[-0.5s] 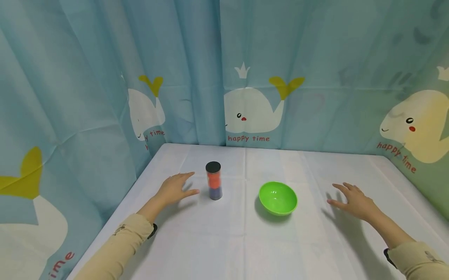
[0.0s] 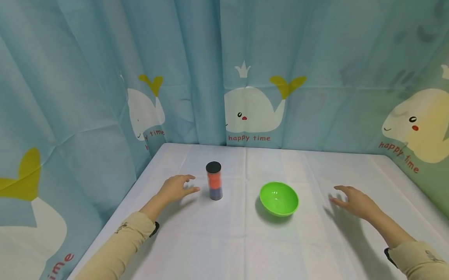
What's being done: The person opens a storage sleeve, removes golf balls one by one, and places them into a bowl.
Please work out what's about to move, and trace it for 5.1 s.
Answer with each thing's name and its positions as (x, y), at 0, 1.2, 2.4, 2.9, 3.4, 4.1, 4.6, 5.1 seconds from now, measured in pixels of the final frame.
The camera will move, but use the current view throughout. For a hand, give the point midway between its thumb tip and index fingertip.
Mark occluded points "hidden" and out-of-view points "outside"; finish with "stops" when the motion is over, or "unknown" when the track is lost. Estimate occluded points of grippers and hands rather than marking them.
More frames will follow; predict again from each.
clear plastic golf ball sleeve: (215, 183) (215, 183) (215, 183) (215, 182) (217, 183) (226, 182) (232, 179) (235, 184)
black round cap: (213, 167) (213, 167) (213, 167) (213, 167) (216, 166) (236, 166) (247, 172) (256, 183)
orange golf ball: (214, 176) (214, 176) (214, 176) (214, 176) (216, 176) (230, 174) (238, 176) (246, 183)
orange golf ball: (215, 184) (215, 184) (215, 184) (215, 183) (217, 183) (225, 182) (229, 180) (233, 184)
left hand: (196, 184) (197, 183) (214, 180) (216, 181) (219, 180) (231, 178) (238, 181) (244, 186)
right hand: (334, 195) (331, 191) (309, 183) (301, 184) (294, 182) (281, 182) (271, 182) (263, 181)

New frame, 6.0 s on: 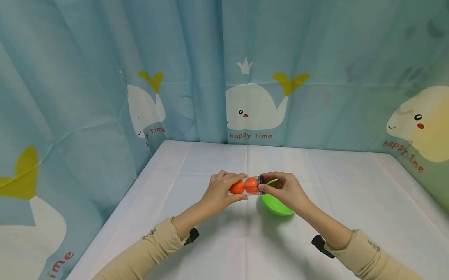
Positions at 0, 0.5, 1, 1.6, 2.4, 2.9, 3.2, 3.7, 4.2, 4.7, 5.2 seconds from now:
black round cap: (262, 184) (260, 186) (260, 182) (259, 181) (264, 187) (257, 206) (251, 218) (246, 225) (244, 226) (247, 230) (247, 231)
orange golf ball: (251, 184) (250, 186) (250, 184) (249, 184) (244, 182) (243, 182) (242, 181) (244, 183) stops
orange golf ball: (237, 187) (235, 188) (237, 187) (235, 187) (230, 185) stops
left hand: (248, 188) (247, 190) (248, 188) (246, 187) (240, 185) stops
right hand: (260, 184) (258, 185) (260, 184) (259, 180) (261, 187) (258, 208) (252, 218) (244, 225) (243, 226) (246, 232) (248, 233)

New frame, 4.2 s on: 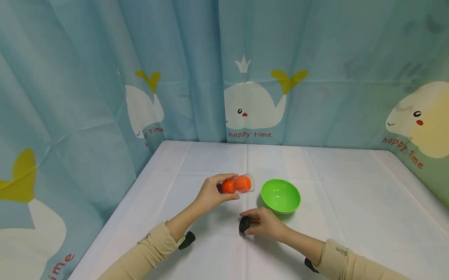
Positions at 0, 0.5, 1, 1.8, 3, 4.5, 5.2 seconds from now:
orange golf ball: (243, 184) (242, 184) (243, 184) (244, 184) (245, 186) (258, 183) (263, 190)
right hand: (243, 225) (246, 231) (248, 233) (253, 197) (254, 182) (254, 177) (257, 187)

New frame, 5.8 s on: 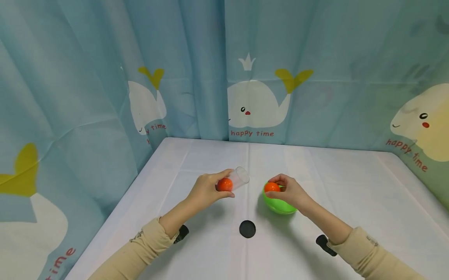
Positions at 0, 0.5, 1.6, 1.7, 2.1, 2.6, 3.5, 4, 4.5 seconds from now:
orange golf ball: (272, 190) (273, 192) (277, 198) (277, 199) (275, 200) (275, 199) (275, 203) stops
right hand: (267, 190) (269, 193) (273, 199) (273, 199) (272, 201) (271, 200) (270, 192) (268, 186) (268, 179)

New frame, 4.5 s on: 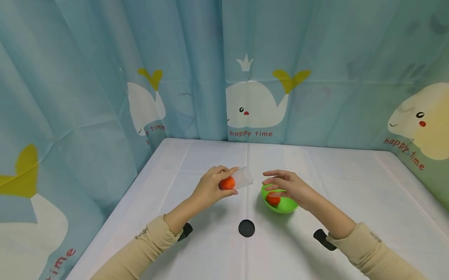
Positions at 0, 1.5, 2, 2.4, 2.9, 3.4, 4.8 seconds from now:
orange golf ball: (227, 184) (230, 182) (230, 182) (235, 181) (255, 184) (253, 182) (259, 187)
right hand: (267, 178) (258, 181) (255, 182) (256, 182) (256, 180) (255, 179) (259, 184)

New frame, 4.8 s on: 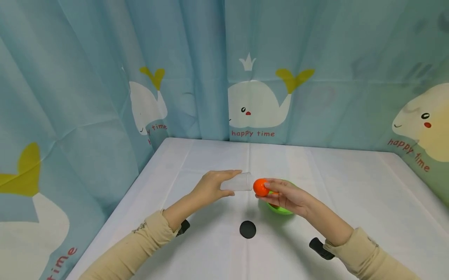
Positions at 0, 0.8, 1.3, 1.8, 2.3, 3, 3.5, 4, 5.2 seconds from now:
orange golf ball: (261, 187) (270, 190) (281, 192) (284, 193) (287, 193) (288, 196) (289, 197) stops
right hand: (261, 184) (268, 186) (278, 190) (280, 193) (284, 194) (287, 198) (287, 200) (287, 203) (283, 202)

